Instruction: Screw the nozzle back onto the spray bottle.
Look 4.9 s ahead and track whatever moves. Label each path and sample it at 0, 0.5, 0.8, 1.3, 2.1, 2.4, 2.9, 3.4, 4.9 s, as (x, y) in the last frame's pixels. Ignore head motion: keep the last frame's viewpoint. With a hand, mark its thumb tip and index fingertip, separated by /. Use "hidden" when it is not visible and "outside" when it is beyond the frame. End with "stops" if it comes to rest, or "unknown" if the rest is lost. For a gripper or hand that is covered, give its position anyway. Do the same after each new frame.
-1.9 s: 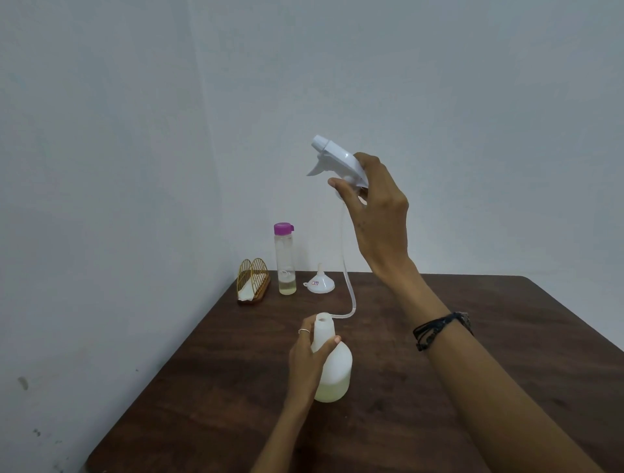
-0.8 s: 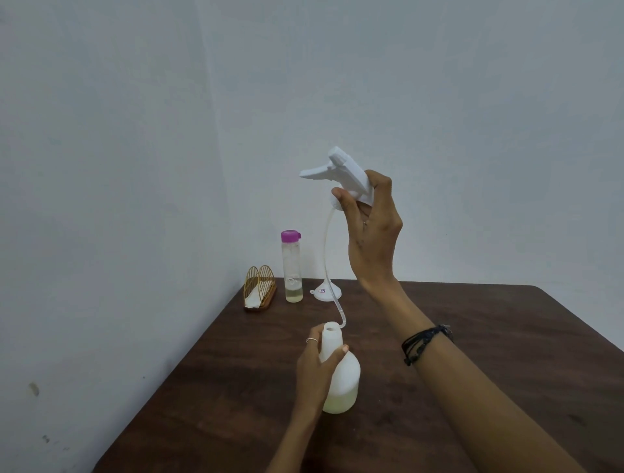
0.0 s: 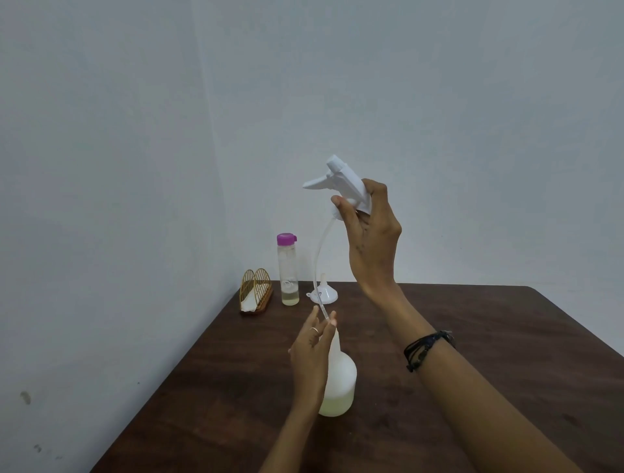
white trigger spray nozzle: (343, 186) (322, 254) (318, 287) (317, 307) (325, 305) (330, 306) (319, 317) (318, 311) (335, 312)
translucent spray bottle: (337, 378) (338, 379) (337, 379) (337, 380) (338, 378) (339, 378) (335, 382) (331, 380) (335, 393)
left hand: (334, 318)/(333, 304) (347, 345)/(325, 337) (344, 347)/(325, 344) (344, 350)/(326, 347) (345, 349)/(329, 346) (342, 347)/(325, 343) (343, 346)/(328, 350) (334, 350)/(324, 347) (350, 360)/(340, 353)
right hand: (337, 197)/(356, 183) (319, 260)/(329, 250) (316, 289)/(321, 279) (321, 308)/(323, 299) (326, 285)/(313, 283) (343, 301)/(331, 301) (327, 327)/(324, 319) (323, 336)/(343, 310) (310, 333)/(312, 337)

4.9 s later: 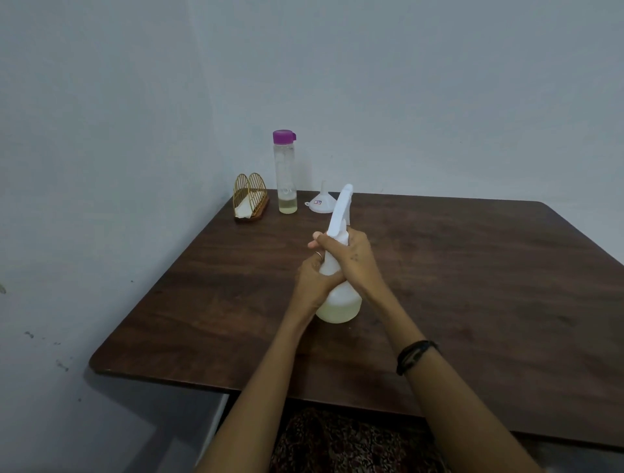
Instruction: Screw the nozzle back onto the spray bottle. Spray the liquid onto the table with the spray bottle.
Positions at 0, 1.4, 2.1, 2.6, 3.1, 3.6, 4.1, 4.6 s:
white trigger spray nozzle: (341, 212) (357, 254) (374, 244) (361, 226) (357, 221) (365, 222) (377, 221) (406, 242)
translucent spray bottle: (339, 291) (395, 350) (413, 342) (352, 305) (356, 301) (362, 300) (371, 308) (414, 356)
left hand: (355, 261)/(343, 255) (310, 294)/(296, 271) (310, 294)/(296, 271) (380, 310)/(360, 255) (377, 305)/(360, 271) (376, 285)/(355, 265) (352, 340)/(313, 282) (345, 309)/(312, 278)
right hand: (313, 233)/(315, 238) (335, 253)/(337, 286) (354, 245)/(353, 269) (335, 223)/(337, 224) (327, 247)/(329, 262) (341, 233)/(343, 243) (351, 236)/(348, 218) (387, 231)/(379, 260)

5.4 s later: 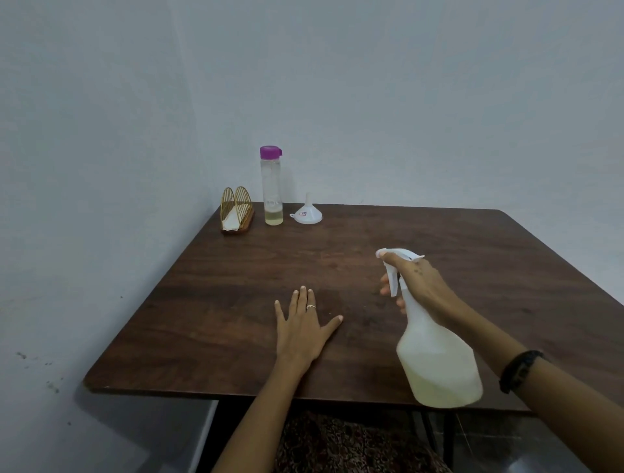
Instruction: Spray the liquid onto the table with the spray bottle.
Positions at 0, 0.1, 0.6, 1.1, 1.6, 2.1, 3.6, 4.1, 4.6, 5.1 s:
white trigger spray nozzle: (399, 258) (407, 269) (476, 268) (488, 294) (386, 279) (385, 273) (372, 161) (365, 162) (356, 161) (356, 159)
translucent spray bottle: (436, 357) (451, 367) (499, 377) (521, 410) (421, 389) (420, 383) (368, 222) (353, 197) stops
left hand: (339, 312)/(307, 284) (346, 311)/(319, 283) (431, 333)/(401, 298) (427, 335)/(399, 297) (337, 316)/(296, 292) (339, 315)/(298, 292) (382, 231)/(356, 203) (366, 207)/(343, 183) (368, 200)/(339, 186) (351, 211)/(342, 199)
right hand: (382, 254)/(381, 280) (392, 265)/(389, 290) (457, 257)/(450, 278) (467, 281)/(458, 298) (364, 268)/(361, 291) (363, 264)/(362, 295) (366, 191)/(368, 186) (358, 180)/(359, 170) (350, 181)/(355, 173) (364, 197)/(369, 191)

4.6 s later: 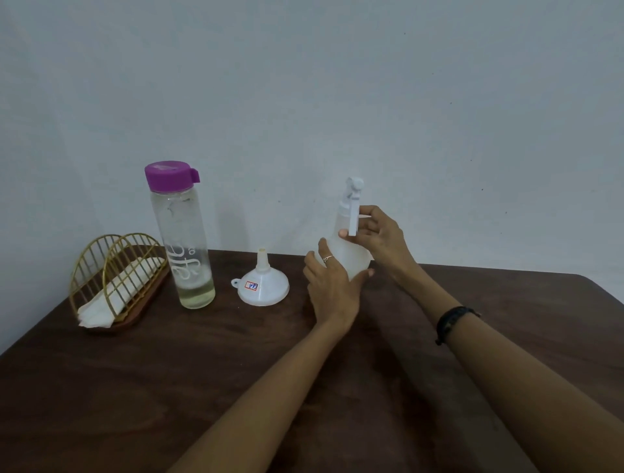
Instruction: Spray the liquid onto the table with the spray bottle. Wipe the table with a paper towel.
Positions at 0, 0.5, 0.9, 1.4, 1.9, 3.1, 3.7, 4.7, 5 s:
white paper towel: hidden hidden hidden (76, 309) (85, 302) (63, 309) outside (315, 415) (436, 429)
left hand: (371, 266)/(320, 236) (339, 295)/(324, 267) (214, 335)/(221, 321) (81, 345)/(59, 319) (91, 337)/(85, 313) (102, 331)/(83, 307) outside/(43, 467) outside outside
right hand: (339, 230)/(349, 215) (364, 267)/(373, 253) (238, 325)/(231, 322) (94, 316)/(103, 315) (76, 311)/(100, 310) (95, 283)/(93, 287) (184, 424)/(183, 459) (259, 433)/(301, 380) (382, 438)/(416, 393)

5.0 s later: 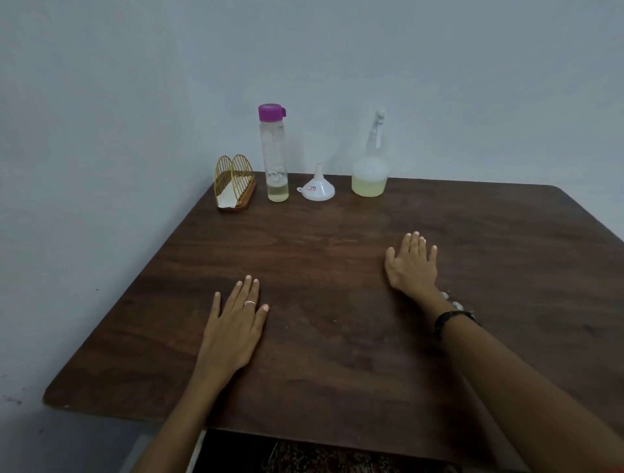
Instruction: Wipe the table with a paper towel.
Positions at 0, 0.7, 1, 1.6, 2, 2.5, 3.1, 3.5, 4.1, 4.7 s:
white paper towel: (419, 244) (440, 255) (388, 252) (289, 264) (280, 292) (386, 285) (365, 316) (309, 334) (470, 337) (417, 262)
left hand: (264, 301)/(253, 272) (262, 303)/(254, 272) (261, 302)/(254, 272) (243, 293)/(246, 271) (243, 300)/(250, 276) (308, 354)/(284, 305) (282, 339)/(292, 308) (261, 319)/(268, 295) (391, 364)/(375, 337) (392, 359)/(372, 332)
right hand: (391, 250)/(412, 236) (401, 258)/(429, 246) (351, 258)/(378, 243) (256, 277)/(279, 254) (246, 314)/(269, 278) (349, 299)/(371, 272) (320, 329)/(349, 299) (268, 359)/(295, 316) (429, 360)/(441, 314) (385, 275)/(399, 252)

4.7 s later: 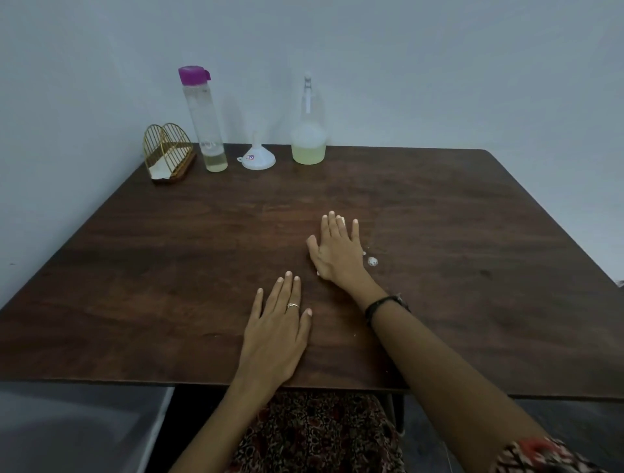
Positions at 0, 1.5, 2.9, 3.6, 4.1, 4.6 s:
white paper towel: (341, 222) (406, 248) (454, 311) (397, 224) (451, 223) (386, 255)
left hand: (306, 309)/(294, 288) (304, 313)/(290, 270) (335, 301)/(327, 270) (387, 303)/(365, 291) (392, 296)/(367, 263) (364, 273)/(358, 250)
right hand: (312, 236)/(328, 214) (372, 257)/(393, 237) (412, 321)/(431, 295) (376, 238)/(382, 218) (417, 227)/(438, 216) (363, 276)/(370, 249)

